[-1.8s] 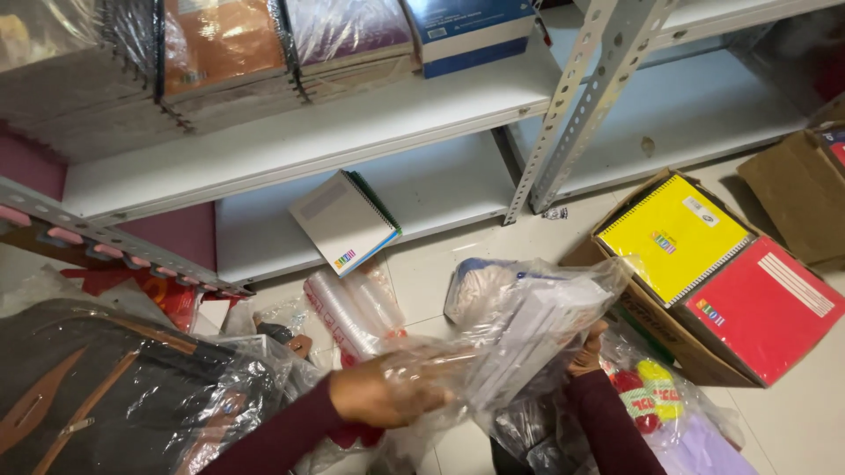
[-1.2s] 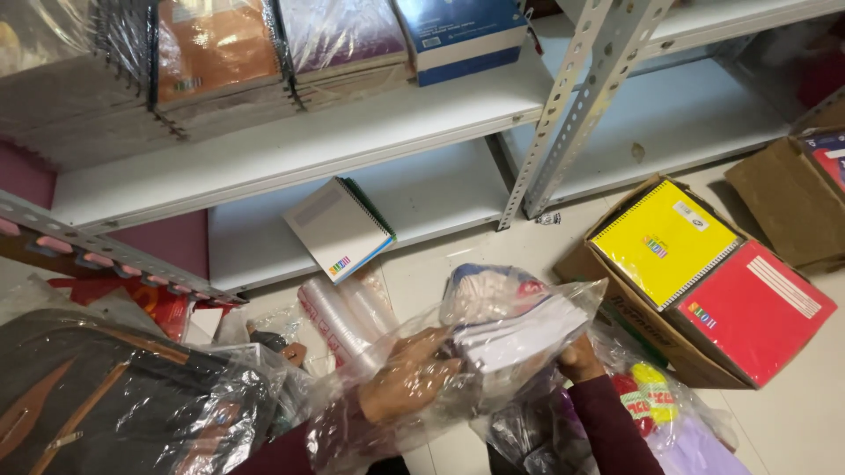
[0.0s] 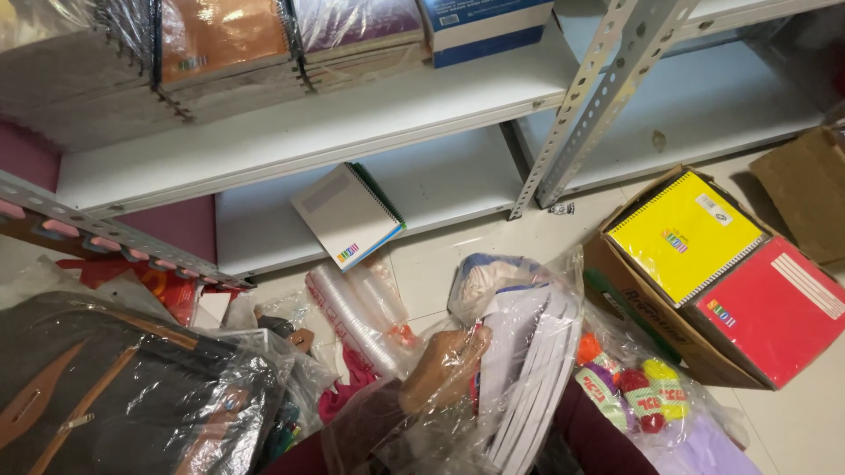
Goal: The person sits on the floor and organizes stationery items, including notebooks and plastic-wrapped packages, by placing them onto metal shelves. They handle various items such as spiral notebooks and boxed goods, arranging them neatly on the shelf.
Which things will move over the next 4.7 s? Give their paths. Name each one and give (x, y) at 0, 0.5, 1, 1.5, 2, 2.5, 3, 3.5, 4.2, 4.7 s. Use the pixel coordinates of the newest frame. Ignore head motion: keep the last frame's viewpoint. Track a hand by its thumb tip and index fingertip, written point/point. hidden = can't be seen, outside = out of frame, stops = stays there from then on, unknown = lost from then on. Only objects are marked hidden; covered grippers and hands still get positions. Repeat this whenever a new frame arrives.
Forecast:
plastic-wrapped pack of Victory writing pads: (528, 376) (532, 375) (515, 372) (483, 357) (463, 362) (465, 356) (468, 340) (530, 297) (529, 293) (521, 306)
left hand: (494, 345)/(478, 366) (512, 359)/(506, 360) (479, 332)/(483, 337) (446, 299)/(460, 308) (433, 337)/(444, 330) (435, 335)/(441, 323) (436, 322)/(430, 306) (407, 297)/(373, 243) (319, 261)/(296, 261) (345, 304)/(341, 291)
right hand: (540, 316)/(514, 299) (549, 360)/(517, 342) (533, 329)/(498, 320) (523, 318)/(488, 313) (500, 322)/(476, 320) (489, 358)/(484, 325) (496, 360)/(484, 331) (559, 312)/(547, 287) (547, 301)/(551, 274) (542, 310)/(547, 290)

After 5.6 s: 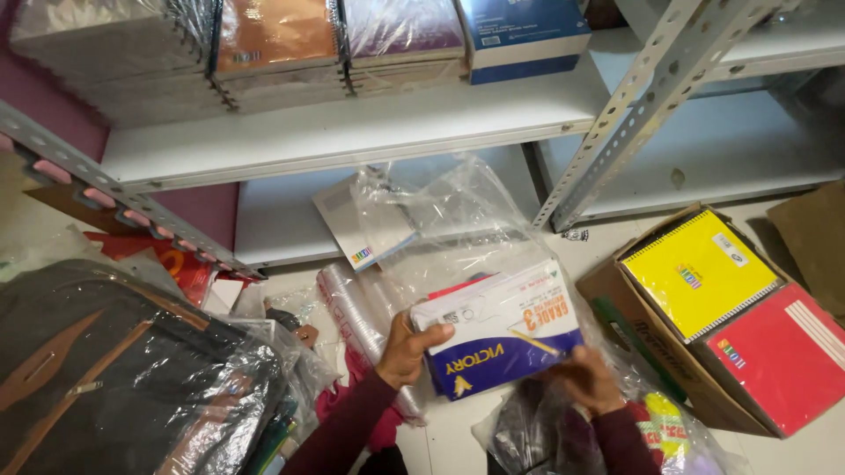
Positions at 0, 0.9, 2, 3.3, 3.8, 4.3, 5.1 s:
plastic-wrapped pack of Victory writing pads: (499, 330) (488, 294) (534, 306) (519, 320) (509, 310) (522, 308) (495, 300)
left hand: (448, 330)/(454, 306) (446, 302)/(448, 289) (464, 290)/(469, 292) (506, 309)/(522, 274) (511, 282)/(509, 296) (526, 334)/(533, 274) (491, 302)/(495, 258)
right hand: (580, 356)/(560, 336) (558, 296)/(560, 286) (637, 308)/(626, 298) (539, 284)/(554, 311) (539, 296)/(537, 255) (535, 276)/(524, 257) (538, 269)/(553, 227)

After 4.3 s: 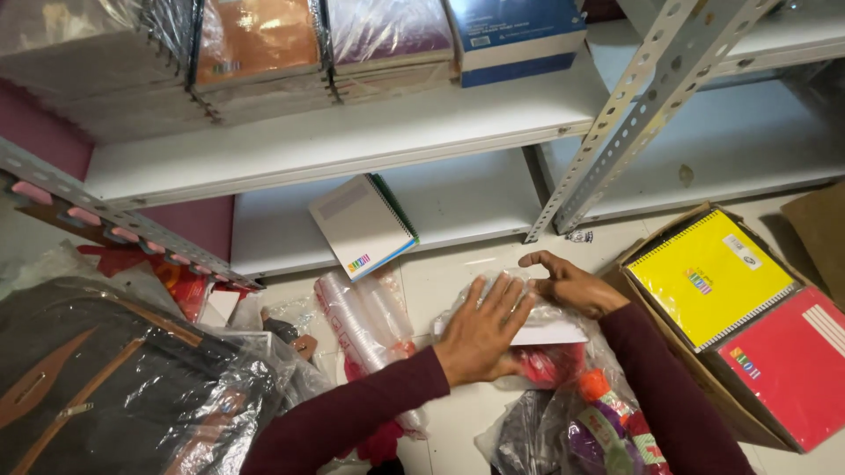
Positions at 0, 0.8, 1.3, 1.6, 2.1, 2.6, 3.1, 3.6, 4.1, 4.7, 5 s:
plastic-wrapped pack of Victory writing pads: (518, 325) (490, 315) (460, 309) (445, 313) (474, 223) (407, 18) outside (425, 16) hidden hidden hidden
left hand: (522, 354)/(528, 292) (487, 317)/(491, 269) (436, 308)/(461, 306) (408, 305)/(442, 291) (414, 268)/(415, 223) (355, 47)/(362, 36) (369, 26)/outside (382, 73)/(372, 30) (439, 364)/(430, 329) outside/(358, 460) (343, 367)/(340, 355)
right hand: (531, 288)/(520, 269) (535, 281)/(550, 237) (459, 349)/(485, 302) (455, 369)/(471, 300) (491, 278)/(504, 218) (435, 10)/(435, 14) outside (447, 8)/(450, 7) unknown

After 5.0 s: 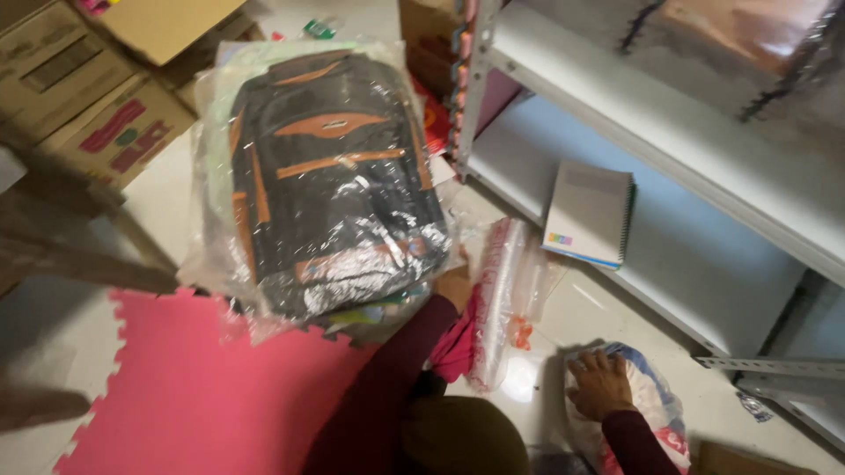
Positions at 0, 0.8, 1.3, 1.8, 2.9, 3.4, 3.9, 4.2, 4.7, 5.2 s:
small stack of spiral notebooks with white cover: (589, 214) (589, 214) (599, 228) (620, 253) (599, 229) (606, 230) (612, 239) (604, 237) (614, 247) (616, 263)
left hand: (472, 291)/(477, 281) (510, 297)/(517, 279) (544, 231)/(552, 233) (587, 256)/(590, 252) (567, 226)/(564, 251) (571, 238)/(568, 243) (577, 255)/(571, 261) (574, 252)/(568, 259) (576, 257)/(572, 254) (585, 260)/(577, 257)
right hand: (570, 392)/(571, 359) (577, 414)/(583, 381) outside outside outside outside outside outside outside outside

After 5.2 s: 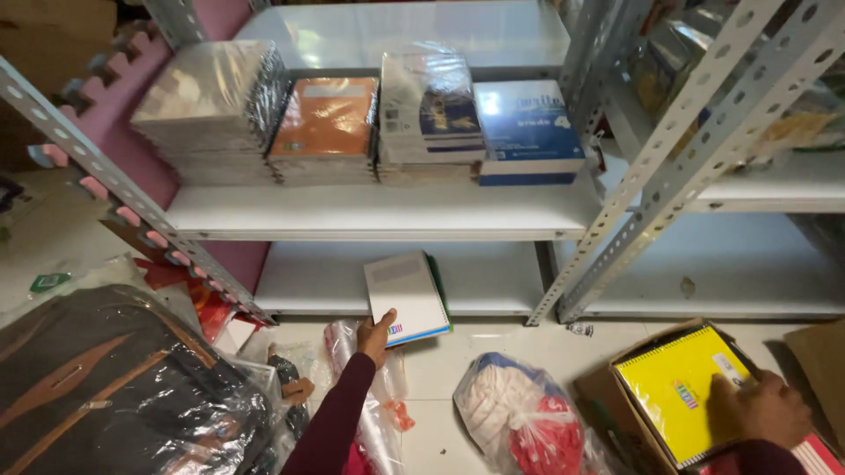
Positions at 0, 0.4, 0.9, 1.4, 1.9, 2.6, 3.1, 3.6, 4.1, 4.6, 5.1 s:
plastic-wrapped pack of Victory writing pads: (429, 106) (429, 106) (429, 106) (429, 106) (429, 106) (429, 106) (429, 106) (429, 106) (434, 99) (447, 207) (460, 310)
small stack of spiral notebooks with white cover: (407, 298) (434, 322) (421, 315) (408, 339) (402, 197) (391, 215) (423, 306) (406, 284) (397, 271) stops
left hand: (392, 310)/(391, 309) (407, 328)/(414, 327) (384, 322)/(391, 303) (361, 334)/(376, 337) (352, 234)/(347, 210) (332, 255)/(329, 222) (398, 319)/(401, 312) (393, 297)/(374, 288) (394, 295)/(389, 281) (369, 207)/(403, 211) (414, 342)/(412, 292)
right hand: (710, 376)/(766, 383) (502, 341)/(480, 354) (438, 341)/(475, 290) (433, 354)/(468, 310) (437, 234)/(425, 215) (420, 267)/(440, 216) (441, 334)/(462, 318) (463, 175)/(472, 115) (473, 144)/(460, 102) (481, 291)/(468, 261) (467, 342)/(473, 324)

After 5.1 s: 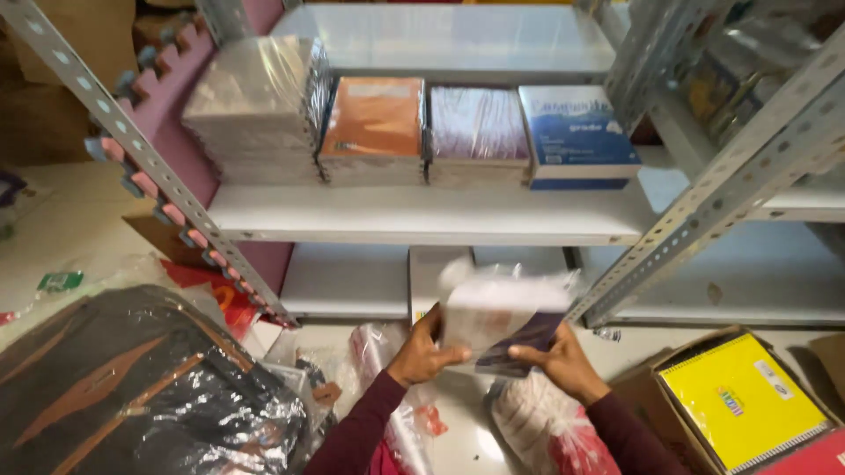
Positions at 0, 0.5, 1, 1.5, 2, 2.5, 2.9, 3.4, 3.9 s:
plastic-wrapped pack of Victory writing pads: (504, 319) (492, 349) (477, 356) (480, 351) (465, 350) (464, 350) (462, 347) (482, 346) (479, 345)
left hand: (470, 353)/(465, 300) (454, 367)/(456, 332) (454, 364)/(456, 342) (457, 369)/(454, 341) (456, 370)/(453, 342) (457, 378)/(453, 344) (457, 364)/(449, 326) (462, 366)/(456, 333) (462, 367)/(455, 335)
right hand: (514, 352)/(517, 333) (505, 378)/(498, 359) (495, 382)/(495, 342) (512, 332)/(505, 338) (463, 370)/(456, 334) (457, 367)/(453, 329) (459, 371)/(451, 335) (521, 345)/(511, 336) (522, 346)/(525, 339)

